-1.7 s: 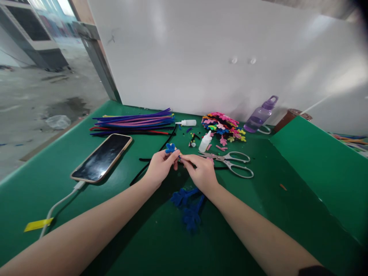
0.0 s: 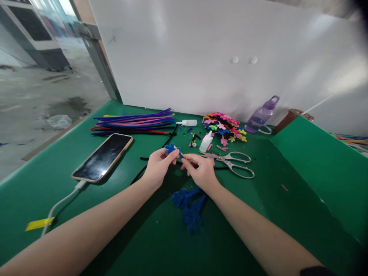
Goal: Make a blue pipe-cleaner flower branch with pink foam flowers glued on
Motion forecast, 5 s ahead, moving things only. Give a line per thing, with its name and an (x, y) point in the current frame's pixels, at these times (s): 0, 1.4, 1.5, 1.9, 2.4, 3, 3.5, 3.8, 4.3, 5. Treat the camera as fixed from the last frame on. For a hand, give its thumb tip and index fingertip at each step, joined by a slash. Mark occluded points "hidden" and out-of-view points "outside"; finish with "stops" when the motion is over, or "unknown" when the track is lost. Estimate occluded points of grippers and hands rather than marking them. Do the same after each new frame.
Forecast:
blue pipe-cleaner flower branch: (174, 150) (184, 157) (184, 157) (184, 154) (183, 155) (185, 155) (185, 157) (184, 158) (183, 161) (183, 162)

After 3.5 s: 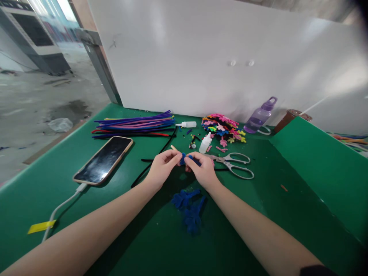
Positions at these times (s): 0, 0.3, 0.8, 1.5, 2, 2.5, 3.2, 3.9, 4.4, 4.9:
blue pipe-cleaner flower branch: (184, 159) (183, 160) (183, 162) (183, 163) (182, 155) (181, 165) (178, 188) stops
wooden stick: (175, 150) (175, 150) (176, 150) (177, 151) (179, 153) (179, 152) (182, 155) (179, 152) (179, 152) (181, 154)
long blue pipe cleaner: hidden hidden hidden hidden hidden hidden hidden hidden (159, 113) (193, 147)
left hand: (182, 155)/(182, 158) (182, 155)/(182, 160) (183, 157)/(183, 160) (182, 159)/(183, 161) (177, 151)/(177, 154) (168, 148)/(170, 144) (175, 151)/(178, 148) (164, 128)/(163, 130) (157, 116)/(155, 121) (193, 153)/(193, 155)
right hand: (186, 158)/(184, 162) (186, 157)/(185, 157) (185, 158)/(185, 161) (185, 159)/(184, 161) (193, 151)/(190, 150) (192, 157)/(189, 153) (184, 169)/(176, 168) (185, 165)/(178, 165) (185, 165)/(178, 165) (198, 153)/(194, 148)

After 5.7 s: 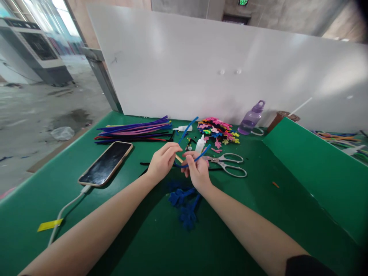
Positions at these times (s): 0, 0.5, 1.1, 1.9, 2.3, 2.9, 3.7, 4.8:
long blue pipe cleaner: (187, 163) (202, 149) (194, 154) (180, 155) (178, 156) (176, 156) (174, 155) (169, 155)
left hand: (175, 153)/(182, 152) (185, 165)/(191, 161) (183, 152)/(188, 151) (177, 147)/(177, 155) (173, 145)/(172, 157) (171, 144)/(174, 156) (167, 142)/(173, 149) (163, 140)/(170, 145)
right hand: (188, 156)/(184, 156) (200, 149)/(190, 149) (192, 151)/(185, 159) (180, 162)/(178, 161) (181, 162)/(176, 159) (180, 165)/(175, 162) (175, 165)/(177, 159) (175, 167)/(175, 166)

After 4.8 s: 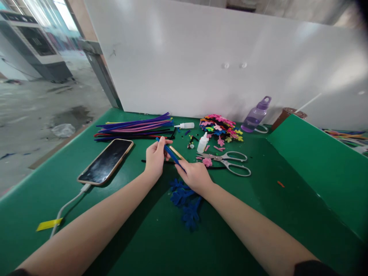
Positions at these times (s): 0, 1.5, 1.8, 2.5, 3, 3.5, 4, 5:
wooden stick: (178, 153) (179, 155) (179, 155) (179, 156) (179, 156) (179, 156) (180, 156) (184, 160)
long blue pipe cleaner: (171, 153) (173, 149) (174, 148) (173, 146) (168, 145) (167, 145) (167, 145) (175, 154)
left hand: (165, 137)/(172, 142) (161, 137)/(172, 146) (174, 141)/(179, 149) (166, 138)/(172, 142) (161, 136)/(168, 143) (160, 136)/(166, 143) (159, 136)/(164, 143) (184, 154)/(185, 151)
right hand: (177, 166)/(178, 165) (185, 160)/(183, 157) (184, 160)/(183, 157) (186, 155)/(184, 149) (183, 160)/(180, 154) (183, 159)/(180, 159) (184, 156)/(181, 159) (195, 148)/(188, 155)

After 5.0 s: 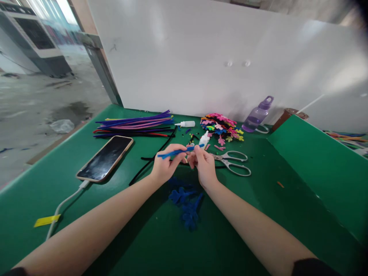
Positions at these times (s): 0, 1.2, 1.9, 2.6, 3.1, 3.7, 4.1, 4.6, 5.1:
wooden stick: (185, 159) (182, 158) hidden hidden hidden hidden hidden (186, 149) (182, 152)
long blue pipe cleaner: (175, 153) (196, 179) (190, 177) (193, 171) (176, 166) (183, 164) (180, 167) (184, 165) (184, 157)
left hand: (184, 153)/(186, 150) (185, 148)/(181, 158) (181, 145)/(183, 150) (183, 146)/(179, 154) (179, 144)/(179, 151) (183, 146)/(179, 154) (185, 148)/(178, 156) (189, 151)/(180, 157) (184, 145)/(180, 152)
right hand: (196, 147)/(189, 154) (183, 160)/(192, 171) (184, 153)/(178, 159) (183, 155)/(181, 157) (181, 157)/(185, 162) (183, 153)/(182, 158) (181, 154)/(188, 161) (183, 159)/(190, 167) (186, 148)/(178, 155)

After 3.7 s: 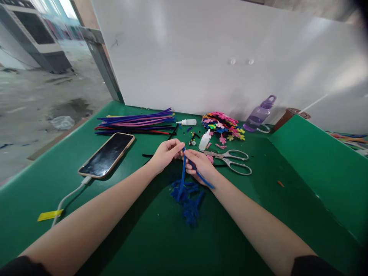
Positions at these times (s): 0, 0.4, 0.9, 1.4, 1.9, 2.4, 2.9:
wooden stick: hidden hidden (188, 147) (185, 150) (181, 153) (181, 153) (185, 156)
long blue pipe cleaner: (185, 162) (182, 165) (187, 163) (186, 154) (182, 164) (183, 161) (183, 148)
left hand: (185, 144)/(181, 152) (187, 146)/(180, 154) (192, 148)/(183, 155) (187, 142)/(183, 150) stops
right hand: (186, 151)/(184, 156) (183, 152)/(190, 159) (185, 156)/(192, 165) (188, 146)/(180, 153) (184, 150)/(189, 158) (186, 151)/(184, 152) (188, 150)/(188, 149)

